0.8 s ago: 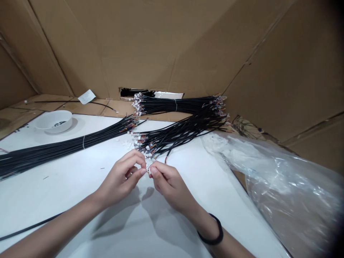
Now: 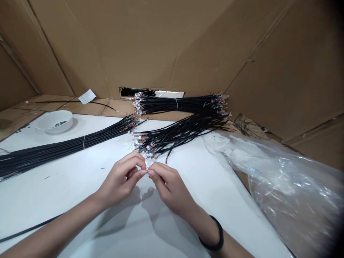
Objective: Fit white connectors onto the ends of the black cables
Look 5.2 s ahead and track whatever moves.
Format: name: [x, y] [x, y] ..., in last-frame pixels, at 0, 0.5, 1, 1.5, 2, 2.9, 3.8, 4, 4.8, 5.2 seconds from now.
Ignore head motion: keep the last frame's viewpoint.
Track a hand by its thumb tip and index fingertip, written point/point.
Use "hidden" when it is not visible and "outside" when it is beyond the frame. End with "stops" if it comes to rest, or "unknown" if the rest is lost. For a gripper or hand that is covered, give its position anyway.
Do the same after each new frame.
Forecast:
single black cable: [53, 219] [58, 216] [70, 205] [74, 199] [73, 201] [73, 201] [22, 230] [22, 231] [132, 178] [133, 173]
left hand: [147, 169]/[145, 176] [146, 170]/[145, 177] [145, 171]/[144, 177] [143, 170]/[145, 176] [144, 170]/[145, 176] [143, 171]/[146, 177] [144, 167]/[142, 171] [145, 172]/[142, 172] [141, 178]/[140, 180] [146, 168]/[142, 171]
right hand: [149, 169]/[154, 183] [150, 170]/[152, 185] [152, 169]/[151, 184] [150, 171]/[151, 185] [151, 169]/[158, 188] [147, 176]/[156, 188] [149, 171]/[158, 186] [149, 170]/[158, 186] [151, 166]/[157, 185] [151, 165]/[158, 185]

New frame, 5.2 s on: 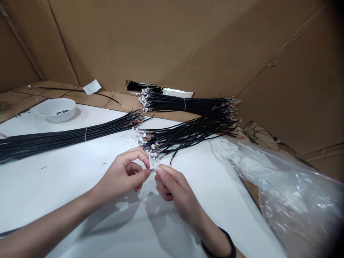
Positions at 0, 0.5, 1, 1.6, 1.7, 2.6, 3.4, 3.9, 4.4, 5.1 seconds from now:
single black cable: [138, 173] [134, 180] [136, 177] [8, 232] [9, 231] [138, 181] [123, 195] [119, 199] [155, 175] [145, 182]
small white connector: [157, 169] [158, 169] [158, 168] [159, 168] [159, 167] [159, 169] [158, 173] stops
left hand: [152, 169]/[148, 171] [148, 162]/[152, 170] [148, 174]/[145, 166] [153, 169]/[152, 175] [151, 167]/[150, 174] [150, 163]/[151, 164] [154, 173]/[148, 179] [155, 176]/[149, 180] [151, 174]/[153, 179] [149, 174]/[157, 179]
right hand: [158, 166]/[163, 188] [159, 165]/[165, 186] [159, 165]/[165, 186] [161, 163]/[167, 183] [161, 162]/[166, 184] [159, 165]/[166, 184] [159, 169]/[167, 188] [161, 173]/[170, 192] [163, 170]/[172, 188] [160, 171]/[171, 188]

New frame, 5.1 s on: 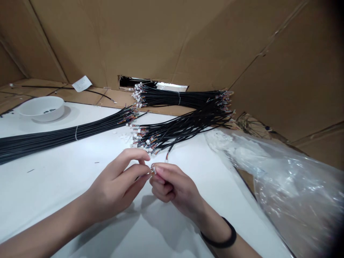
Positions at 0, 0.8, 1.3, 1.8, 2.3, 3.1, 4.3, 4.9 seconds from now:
single black cable: [139, 178] [149, 169] [117, 195] [149, 171] [148, 173] [92, 214] [147, 170] [146, 171]
left hand: [143, 169]/[151, 174] [146, 163]/[150, 170] [151, 170]/[149, 178] [146, 169]/[148, 177] [146, 171]/[146, 182] [145, 174]/[146, 182] [145, 169]/[144, 176] [140, 172]/[141, 180]

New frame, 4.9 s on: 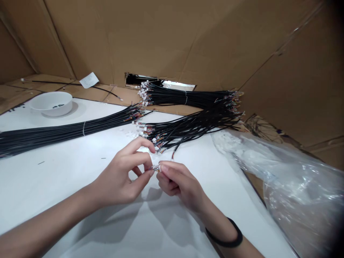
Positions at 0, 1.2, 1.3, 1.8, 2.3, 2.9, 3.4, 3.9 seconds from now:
single black cable: [154, 168] [153, 168] [153, 168] [155, 162] [77, 195] [84, 188] stops
left hand: [148, 170]/[149, 178] [151, 169]/[152, 177] [152, 169]/[153, 176] [157, 162]/[152, 174] [149, 167]/[156, 161] [149, 172]/[158, 161] stops
right hand: [159, 163]/[171, 182] [155, 164]/[169, 184] [154, 165]/[168, 184] [162, 158]/[163, 176] [160, 168]/[164, 177] [163, 167]/[166, 179] stops

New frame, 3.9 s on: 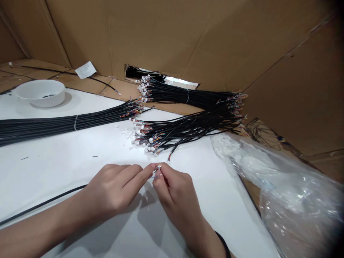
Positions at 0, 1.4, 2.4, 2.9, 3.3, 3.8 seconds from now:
single black cable: [64, 193] [40, 209] [33, 211] [49, 202] [51, 201] [53, 200]
small white connector: [159, 168] [155, 167] [155, 173] [157, 174] [156, 175] [152, 176]
left hand: [142, 180]/[153, 168] [143, 168]/[150, 172] [145, 168]/[148, 175] [145, 170]/[150, 177] [146, 170]/[149, 178] [143, 172]/[148, 182]
right hand: [160, 173]/[159, 185] [156, 166]/[158, 187] [154, 169]/[162, 193] [155, 170]/[163, 192] [154, 169]/[165, 192] [150, 172]/[163, 195]

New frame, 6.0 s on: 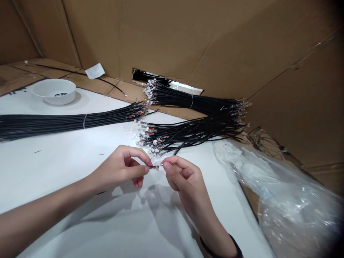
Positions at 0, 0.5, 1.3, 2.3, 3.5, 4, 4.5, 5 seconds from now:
single black cable: [101, 193] [103, 195] [100, 196] [132, 181] [156, 169] [156, 171] [156, 171] [155, 168]
small white connector: [161, 168] [165, 172] [165, 177] [160, 169] stops
left hand: [152, 170]/[150, 171] [156, 172]/[156, 172] [156, 181]/[161, 175] [158, 167]/[152, 173] [159, 171]/[150, 173] [159, 171]/[149, 175] [160, 169]/[149, 175] [158, 166]/[152, 175]
right hand: [163, 159]/[162, 167] [164, 161]/[164, 169] [162, 162]/[162, 170] [160, 162]/[165, 177] [161, 162]/[162, 176] [160, 163]/[160, 176] stops

